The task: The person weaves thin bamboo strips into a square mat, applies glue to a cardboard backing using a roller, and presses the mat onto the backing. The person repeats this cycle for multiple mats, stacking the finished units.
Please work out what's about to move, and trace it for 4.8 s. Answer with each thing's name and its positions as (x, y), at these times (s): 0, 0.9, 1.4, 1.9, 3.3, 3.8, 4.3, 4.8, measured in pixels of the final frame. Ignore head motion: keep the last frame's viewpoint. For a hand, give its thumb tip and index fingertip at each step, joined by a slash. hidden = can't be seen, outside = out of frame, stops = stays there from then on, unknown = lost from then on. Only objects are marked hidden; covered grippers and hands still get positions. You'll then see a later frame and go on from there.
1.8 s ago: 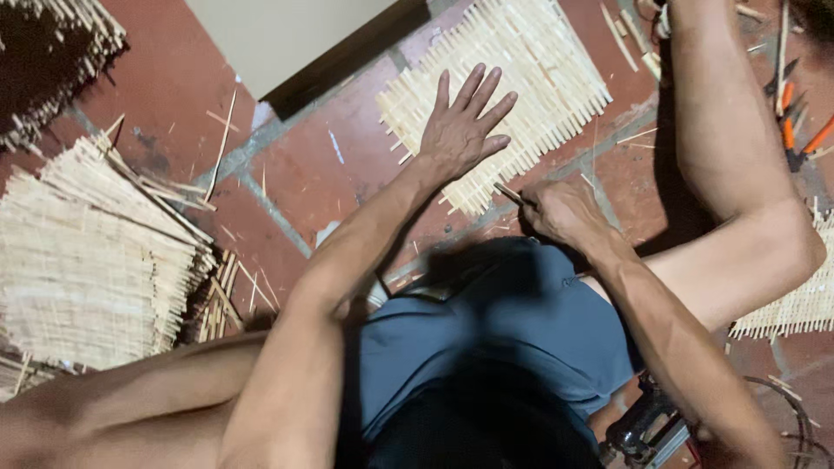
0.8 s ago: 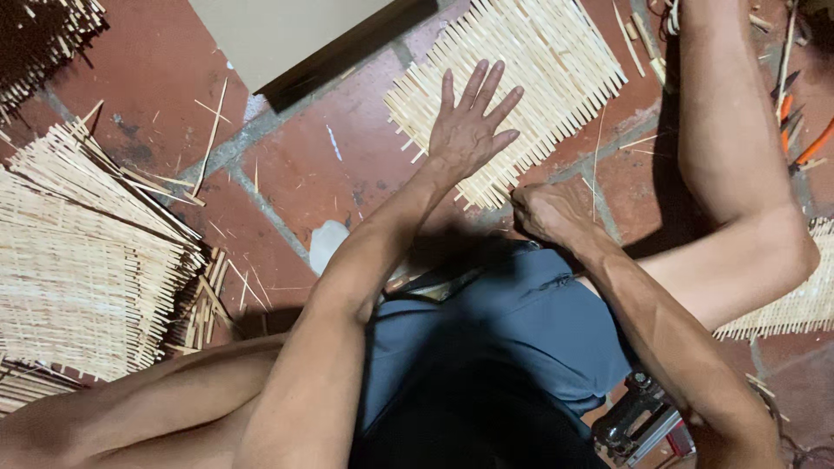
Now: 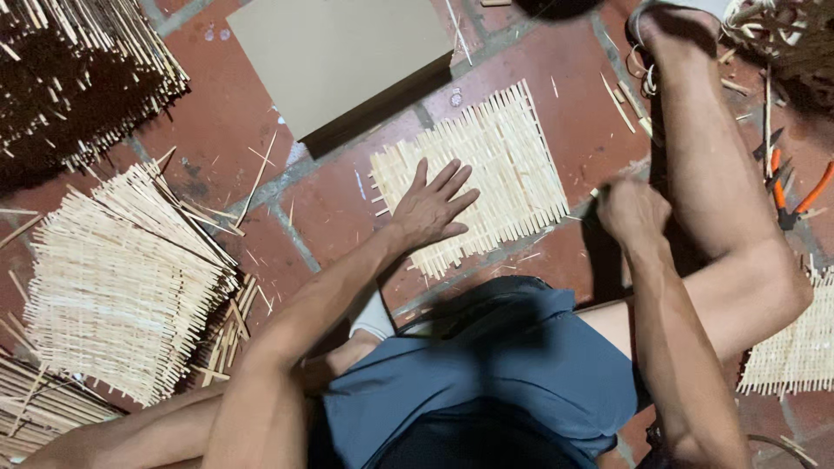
flat bamboo stick: (597, 193) (621, 207) stops
left hand: (464, 233)/(474, 192) (463, 241)/(474, 197) (452, 242)/(458, 198) (495, 181)/(494, 135) (479, 185)/(476, 149) (482, 201)/(474, 154) (439, 196)/(415, 147) (378, 245)/(362, 185)
right hand: (604, 192)/(610, 189) (545, 138)/(545, 125) (526, 134)/(524, 125) (518, 143)/(513, 131) (545, 179)/(543, 172) (538, 167)/(535, 151) (534, 139)/(532, 132) (514, 128)/(511, 114)

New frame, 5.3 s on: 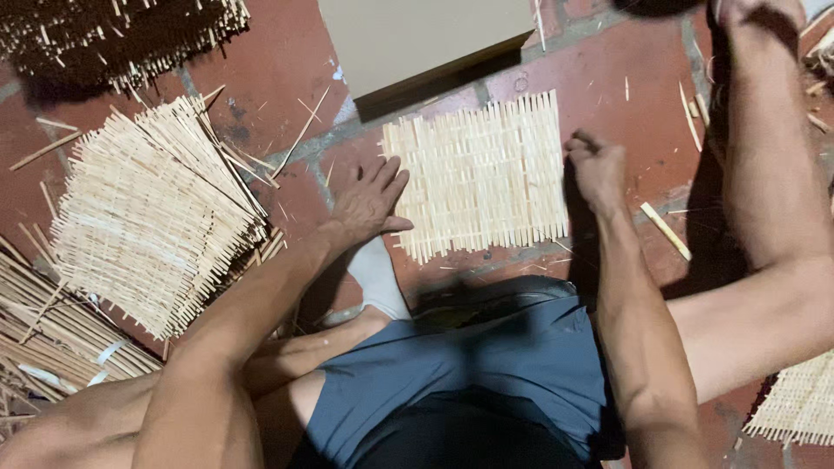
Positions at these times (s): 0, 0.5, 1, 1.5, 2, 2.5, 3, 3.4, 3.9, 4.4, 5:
left hand: (406, 231)/(401, 175) (332, 199)/(333, 132) (426, 249)/(415, 215) (414, 237)/(397, 208) (415, 220)/(395, 190) (417, 219)/(397, 187) (423, 215)/(404, 182) (422, 208)/(402, 176) (372, 156)/(358, 133) (382, 79)/(360, 58) (381, 87)/(363, 64)
right hand: (580, 152)/(578, 134) outside outside outside outside outside outside outside outside outside outside

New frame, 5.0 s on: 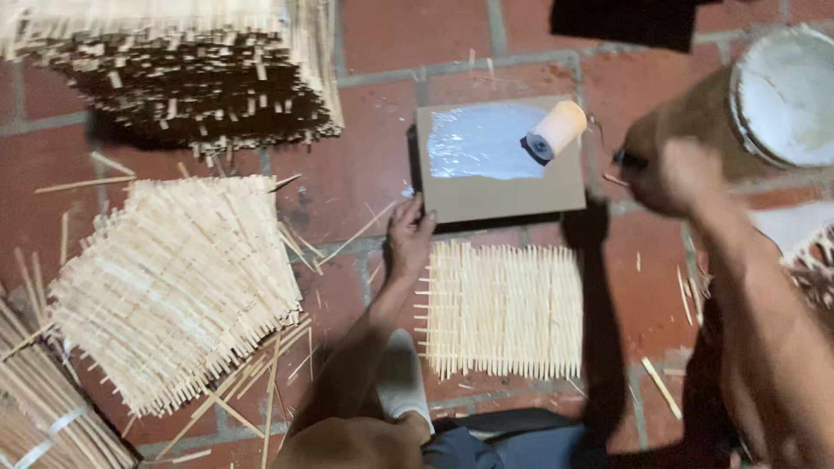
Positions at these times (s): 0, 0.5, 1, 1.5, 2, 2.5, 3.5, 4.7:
glue roller: (573, 135) (536, 126) (459, 126) (458, 185) (608, 180) (430, 191) (443, 112) (578, 206)
left hand: (434, 215)/(422, 192) (430, 213)/(418, 191) (432, 206)/(422, 186) (410, 213)/(412, 198) (412, 212)/(411, 199) (387, 214)/(398, 200) (396, 217)/(406, 207) (400, 212)/(408, 200)
right hand: (620, 173)/(628, 159) (550, 181)/(565, 176) (470, 182)/(488, 177) (511, 201)/(516, 191) (672, 186)/(705, 190) (484, 184)/(479, 165) (505, 93)/(491, 79) (594, 272)/(605, 260)

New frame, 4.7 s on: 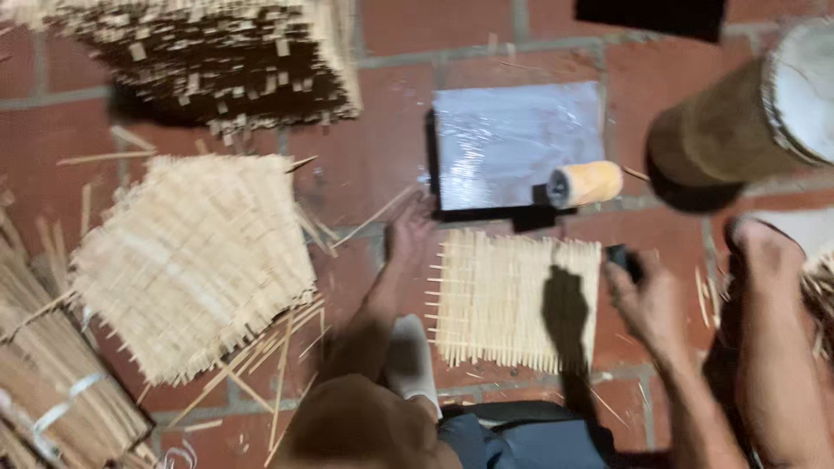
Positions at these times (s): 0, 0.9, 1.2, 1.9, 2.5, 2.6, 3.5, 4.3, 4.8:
glue roller: (597, 201) (491, 192) (531, 165) (514, 114) outside outside outside stops
rectangular cardboard sheet: (519, 146) (519, 146) (519, 146) (519, 146) (519, 146) (519, 146) (512, 151) (584, 247) (520, 314)
left hand: (413, 200)/(422, 188) (412, 197)/(422, 186) (407, 202)/(417, 191) (403, 212)/(414, 200) (399, 201)/(408, 189) (398, 198)/(406, 187) (419, 132)/(426, 169) (400, 186)/(416, 207) (424, 284)/(426, 302)
right hand: (609, 269)/(621, 258) (542, 236)/(545, 219) (599, 160)/(597, 144) (559, 93)/(575, 85) outside (818, 216)/(827, 203) (593, 151)/(580, 156) (691, 254)/(672, 230) (573, 328)/(570, 315)

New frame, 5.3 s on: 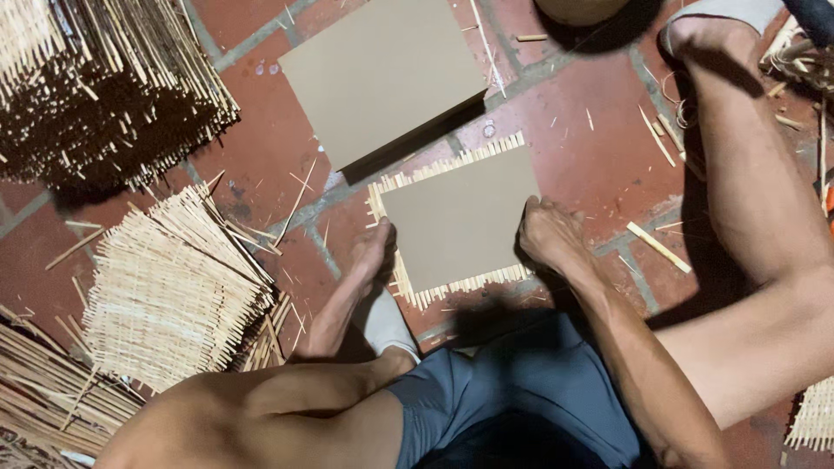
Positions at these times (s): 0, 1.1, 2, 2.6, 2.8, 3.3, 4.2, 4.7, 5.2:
woven bamboo mat: (460, 221) (467, 214) (463, 225) (397, 230) (371, 226) (397, 220) (402, 228) (411, 222) (425, 215)
rectangular cardboard sheet: (463, 219) (470, 211) (472, 258) hidden hidden hidden (496, 167) (513, 164) hidden
left hand: (384, 222)/(392, 245) (395, 226)/(401, 232) (400, 251)/(413, 242) (326, 238)/(361, 220) (297, 253)/(331, 230) (281, 271)/(321, 245) (338, 286)/(340, 269) (343, 286)/(344, 268) (344, 273)/(347, 255)
right hand: (531, 221)/(536, 214) (549, 196)/(554, 194) (565, 279)/(555, 267) (527, 268)/(524, 257) (537, 223)/(523, 204) (512, 214)/(513, 200) (492, 218)/(506, 187) (512, 213)/(525, 178) (547, 188)/(533, 171)

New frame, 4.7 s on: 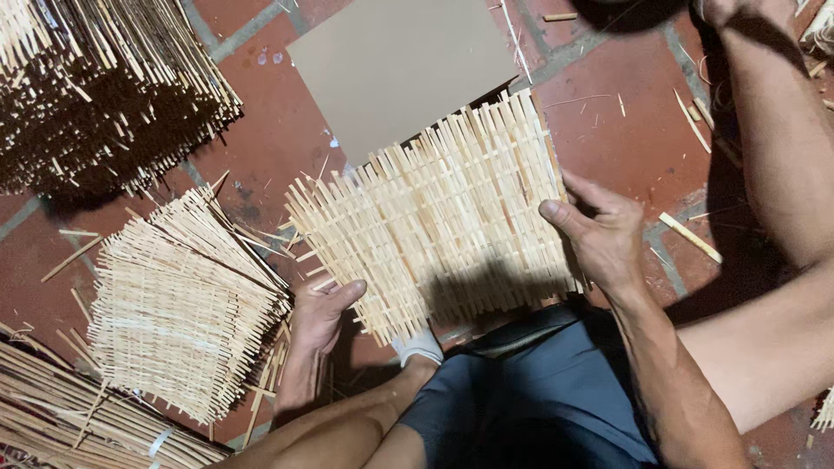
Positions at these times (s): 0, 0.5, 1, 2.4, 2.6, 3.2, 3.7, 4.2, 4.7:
woven bamboo mat: (437, 219) (451, 210) (412, 187) outside outside outside outside outside hidden
left hand: (362, 287)/(362, 267) (363, 273)/(364, 253) (323, 260)/(331, 238) outside outside outside outside outside (215, 283)/(220, 291)
right hand: (545, 206)/(557, 168) (585, 178)/(567, 159) (537, 163)/(525, 123) outside outside outside outside outside (575, 136)/(581, 134)

